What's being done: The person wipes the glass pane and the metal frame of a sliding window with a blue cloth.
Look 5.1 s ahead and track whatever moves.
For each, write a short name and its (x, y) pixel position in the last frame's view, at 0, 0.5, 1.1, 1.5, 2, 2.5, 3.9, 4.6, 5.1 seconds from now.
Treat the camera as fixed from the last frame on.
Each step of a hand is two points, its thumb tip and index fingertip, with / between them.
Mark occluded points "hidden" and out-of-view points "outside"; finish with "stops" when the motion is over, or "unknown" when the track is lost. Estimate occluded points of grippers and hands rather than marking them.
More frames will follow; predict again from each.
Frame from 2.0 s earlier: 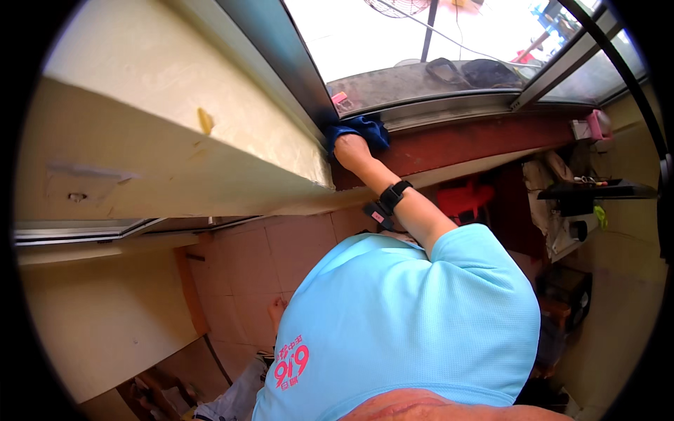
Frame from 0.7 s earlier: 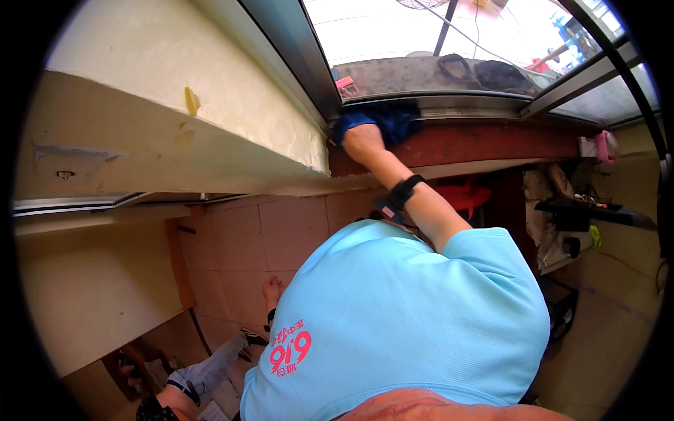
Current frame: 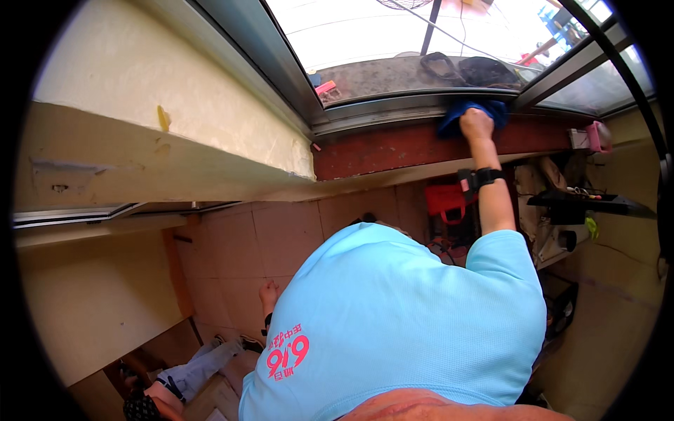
blue cloth: (472, 114) (478, 115) (389, 126) (376, 124) (486, 118) (481, 118) (486, 118) (401, 122) (483, 118)
left hand: (273, 280)/(275, 278) (272, 278)/(274, 276) (270, 270)/(271, 268) (271, 278)/(275, 282) (271, 266)/(274, 266) (270, 264)/(272, 263) (270, 256)/(274, 258) (266, 260)/(271, 263) (269, 276)/(273, 280)
right hand: (467, 113)/(469, 118) (461, 116)/(462, 121) (355, 139)/(358, 142) (360, 130)/(365, 134) (483, 107)/(486, 118) (452, 113)/(457, 123) (477, 107)/(483, 114) (390, 125)/(391, 125) (480, 110)/(484, 118)

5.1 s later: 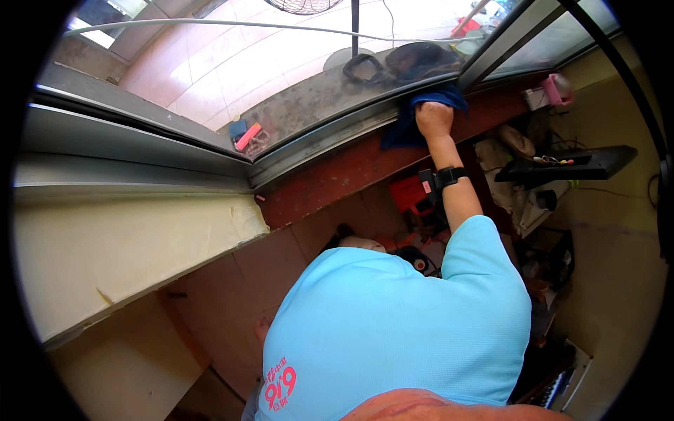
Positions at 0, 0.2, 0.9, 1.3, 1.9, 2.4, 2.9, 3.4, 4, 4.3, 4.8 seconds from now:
blue cloth: (421, 111) (406, 117) (452, 102) (438, 107) (355, 136) (455, 85) (435, 96) (414, 113) (309, 194) (319, 180) (320, 148)
left hand: (264, 317)/(269, 320) (265, 316)/(267, 317) (262, 311)/(264, 310) (264, 317)/(265, 314) (267, 311)/(269, 309) (268, 313)/(271, 312) (267, 316)/(269, 313) (261, 312)/(261, 309) (306, 213)/(282, 187) (293, 193)/(294, 178) (288, 160)/(289, 143)
right hand: (416, 103)/(423, 110) (386, 121)/(389, 124) (468, 80)/(462, 74) (433, 107)/(440, 110) (348, 144)/(351, 143) (478, 74)/(472, 64) (456, 81)/(452, 73) (429, 96)/(420, 90) (316, 180)/(300, 176) (335, 156)/(329, 154) (370, 124)/(370, 120)

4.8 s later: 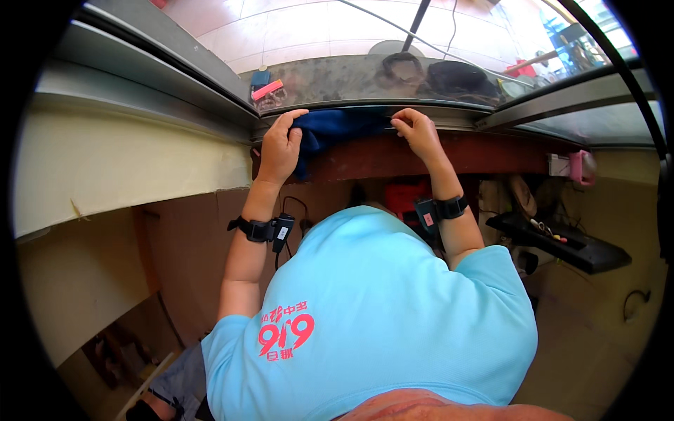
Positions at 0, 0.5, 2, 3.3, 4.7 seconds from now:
blue cloth: (332, 126) (316, 127) (332, 134) (319, 133) (366, 137)
left hand: (296, 127)/(304, 111) (290, 124)/(294, 110) (300, 139)/(304, 124) (294, 131)/(297, 119) (319, 148)/(329, 134)
right hand: (390, 122)/(391, 118) (366, 124)/(370, 120) (385, 132)/(386, 127) (369, 134)/(357, 129) (419, 132)/(419, 129)

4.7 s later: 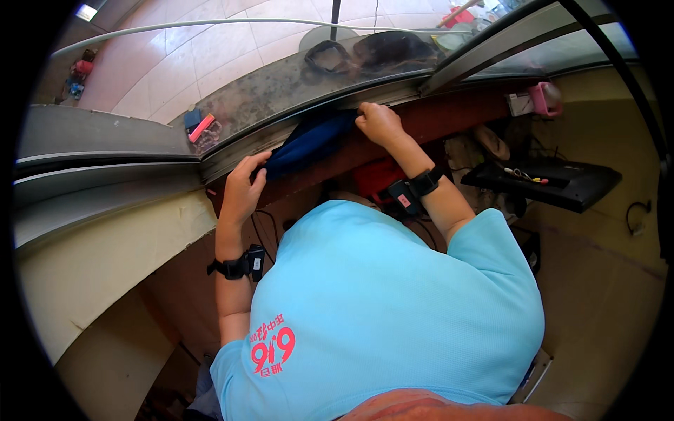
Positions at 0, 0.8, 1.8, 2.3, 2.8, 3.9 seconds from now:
blue cloth: (307, 142) (359, 119) (363, 123) (304, 149) (369, 122) (303, 153)
left hand: (265, 171)/(269, 153) (325, 149)/(337, 136) (326, 147)/(338, 134) (258, 170)/(267, 151) (329, 151)/(343, 140) (272, 190)/(284, 178)
right hand: (361, 117)/(361, 114) (413, 104)/(408, 100) (409, 106)/(408, 100) (360, 125)/(354, 117) (411, 105)/(410, 100) (361, 118)/(357, 116)

